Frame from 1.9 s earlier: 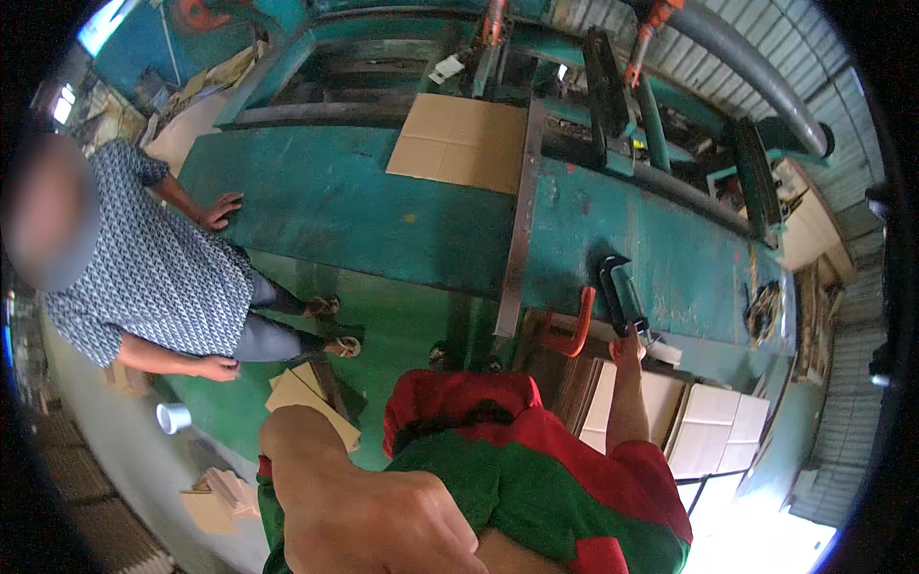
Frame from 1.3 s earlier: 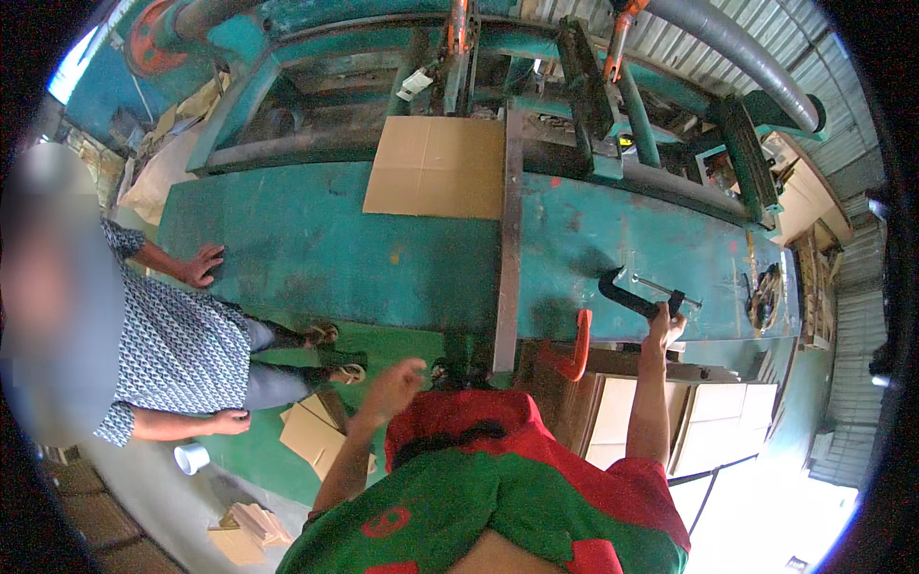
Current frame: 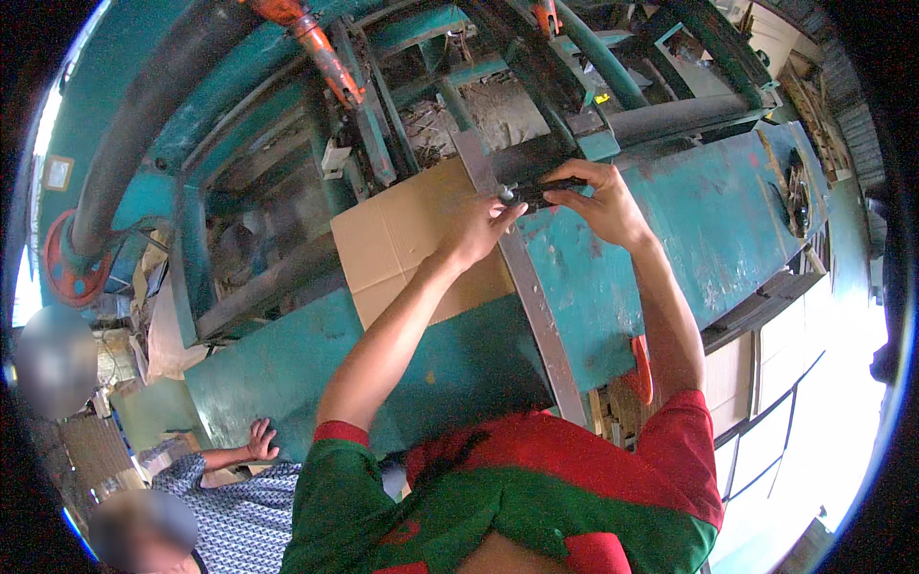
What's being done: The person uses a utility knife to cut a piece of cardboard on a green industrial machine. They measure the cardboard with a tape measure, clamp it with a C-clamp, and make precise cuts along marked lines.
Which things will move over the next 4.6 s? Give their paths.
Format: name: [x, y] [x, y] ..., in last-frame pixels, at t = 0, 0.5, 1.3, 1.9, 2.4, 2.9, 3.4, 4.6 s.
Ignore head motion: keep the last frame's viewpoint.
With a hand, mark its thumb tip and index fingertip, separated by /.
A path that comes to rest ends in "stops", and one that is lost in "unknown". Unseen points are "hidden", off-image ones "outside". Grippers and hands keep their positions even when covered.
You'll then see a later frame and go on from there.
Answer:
black C-clamp: [540, 194] [531, 182] [515, 195] [513, 192] [514, 192] [512, 193] [515, 194] [533, 216]
left hand: [528, 206]/[520, 211] [523, 201]/[518, 202] [483, 210]/[478, 196] [483, 174]/[473, 142] [504, 207]/[476, 216] [504, 209]/[478, 217] [493, 205]/[469, 208] [516, 227]/[484, 225]
right hand: [550, 198]/[549, 184] [544, 174]/[538, 164] [524, 198]/[515, 188] [522, 201]/[513, 191] [522, 201]/[516, 184] [522, 201]/[514, 184] [527, 206]/[518, 188] [540, 219]/[539, 202]

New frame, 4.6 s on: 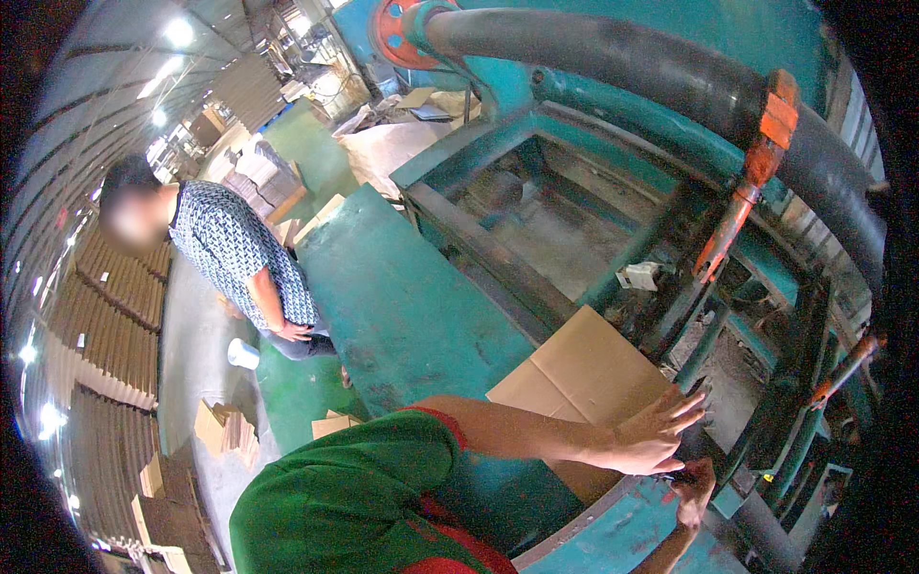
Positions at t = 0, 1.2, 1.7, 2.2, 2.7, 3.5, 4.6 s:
black C-clamp: [681, 475] [682, 460] [700, 455] [693, 453] [681, 457] [678, 472] [684, 465]
left hand: [671, 469]/[663, 444] [660, 450]/[669, 452] [681, 468]/[701, 456] [670, 467]/[694, 450] [556, 381]/[548, 336] [578, 388]/[588, 354] [574, 383]/[580, 349]
right hand: [678, 480]/[688, 470] [671, 477]/[682, 459] [674, 461]/[685, 443] [667, 465]/[682, 444] [670, 469]/[685, 446] [669, 486]/[687, 473] [678, 480]/[691, 466]

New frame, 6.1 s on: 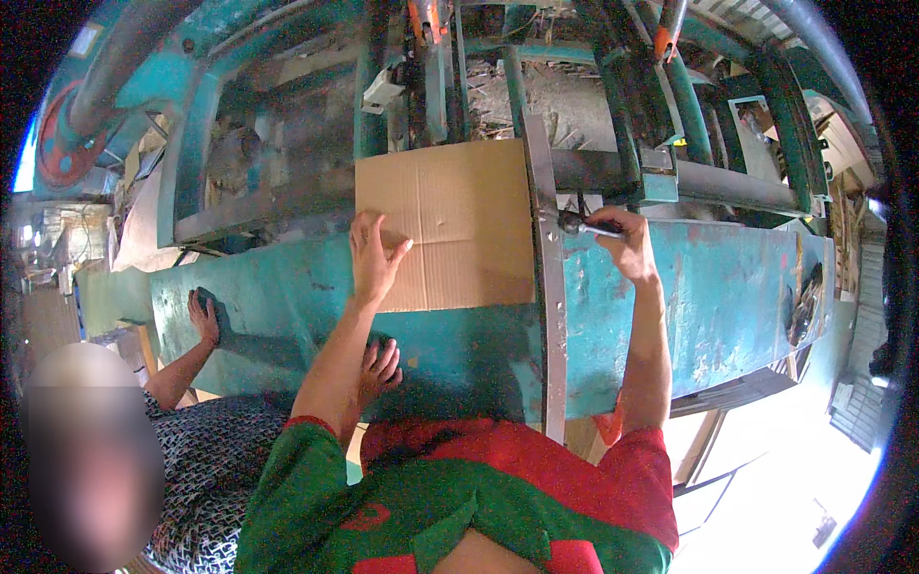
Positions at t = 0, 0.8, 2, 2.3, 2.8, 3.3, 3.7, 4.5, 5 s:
black C-clamp: [589, 225] [669, 282] [637, 325] stops
left hand: [408, 243]/[381, 215] [424, 238]/[391, 208] [419, 233]/[390, 204] [465, 232]/[454, 189] [465, 233]/[454, 192] unknown
right hand: [600, 240]/[590, 220] [683, 291]/[686, 283] [539, 361]/[554, 330] [545, 360]/[553, 332] [539, 357]/[547, 332] stops

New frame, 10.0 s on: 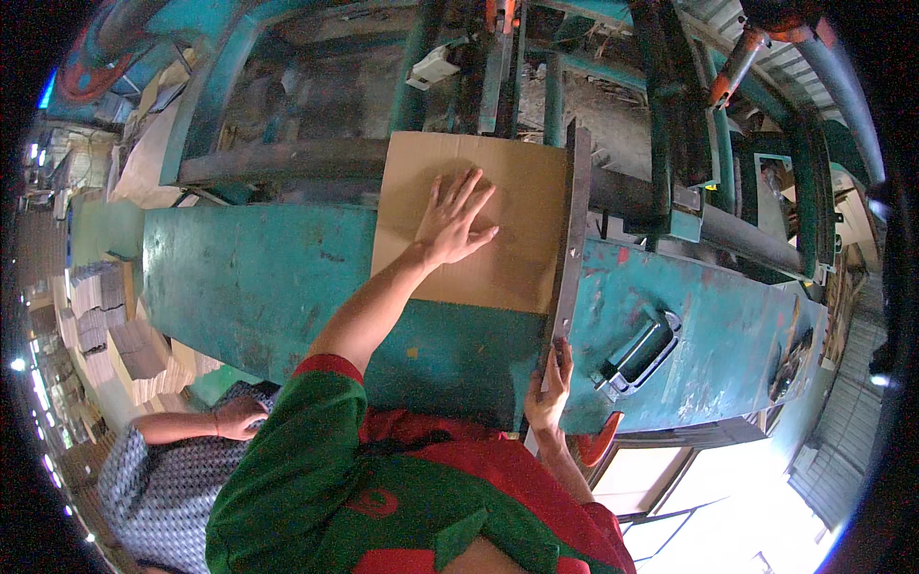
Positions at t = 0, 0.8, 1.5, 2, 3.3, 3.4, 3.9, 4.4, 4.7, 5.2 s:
long metal guide bar: [570, 270] [568, 281] [557, 332] [559, 340] [564, 300] [563, 301] [564, 313] [564, 318] [563, 307] [562, 303]
creased brown cardboard sheet: [471, 220] [470, 217] [475, 220] [475, 220] [468, 217] [466, 219] [453, 225] [450, 228] [457, 223] [467, 215]
left hand: [495, 230]/[489, 186] [494, 225]/[492, 180] [441, 369]/[446, 338] [444, 360]/[450, 340] [499, 244]/[493, 203] [497, 245]/[491, 205] [485, 255]/[477, 210] [484, 256]/[475, 210] [487, 250]/[479, 205] [492, 241]/[486, 202]
right hand: [543, 374]/[553, 344] [538, 369]/[553, 342] [527, 440]/[551, 430] [510, 460]/[547, 456] [512, 442]/[553, 416] [512, 446]/[552, 419] [508, 465]/[551, 433] [507, 470]/[550, 436] [505, 462]/[549, 427] [505, 450]/[550, 418]

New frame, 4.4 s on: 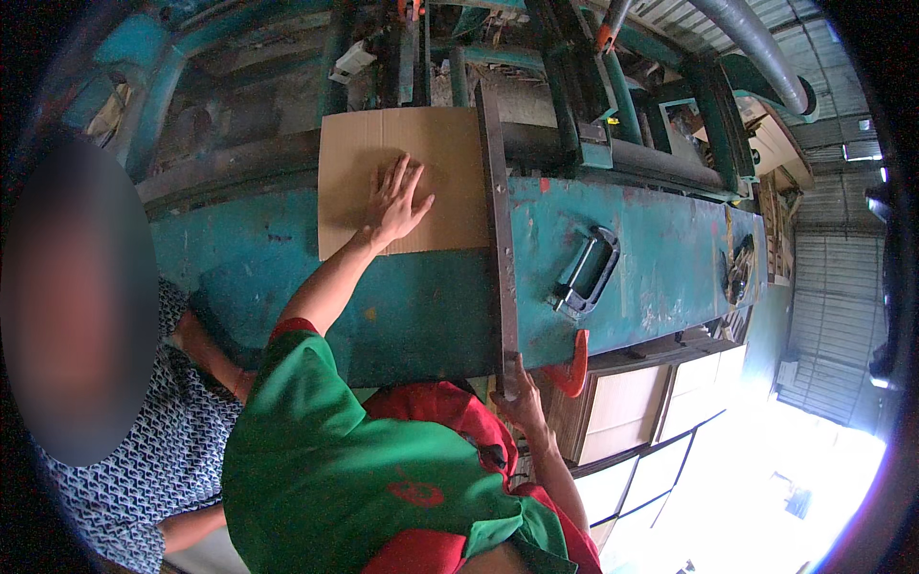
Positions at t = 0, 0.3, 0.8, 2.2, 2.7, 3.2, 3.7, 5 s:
black C-clamp: [586, 273] [586, 273] [586, 273] [576, 257] [576, 260] [600, 243] [538, 140] [477, 135]
left hand: [430, 198]/[419, 165] [432, 197]/[421, 165] [435, 196]/[426, 168] [469, 383]/[441, 375] [468, 397]/[441, 390] [495, 305]/[473, 281] [465, 239]/[445, 210] [455, 219]/[434, 190]
right hand: [493, 396]/[523, 353] [489, 389]/[520, 346] [486, 378]/[518, 339] [558, 292]/[569, 267] [567, 296]/[568, 276] [604, 258]/[605, 253] [539, 135]/[542, 143] [476, 130]/[474, 134]

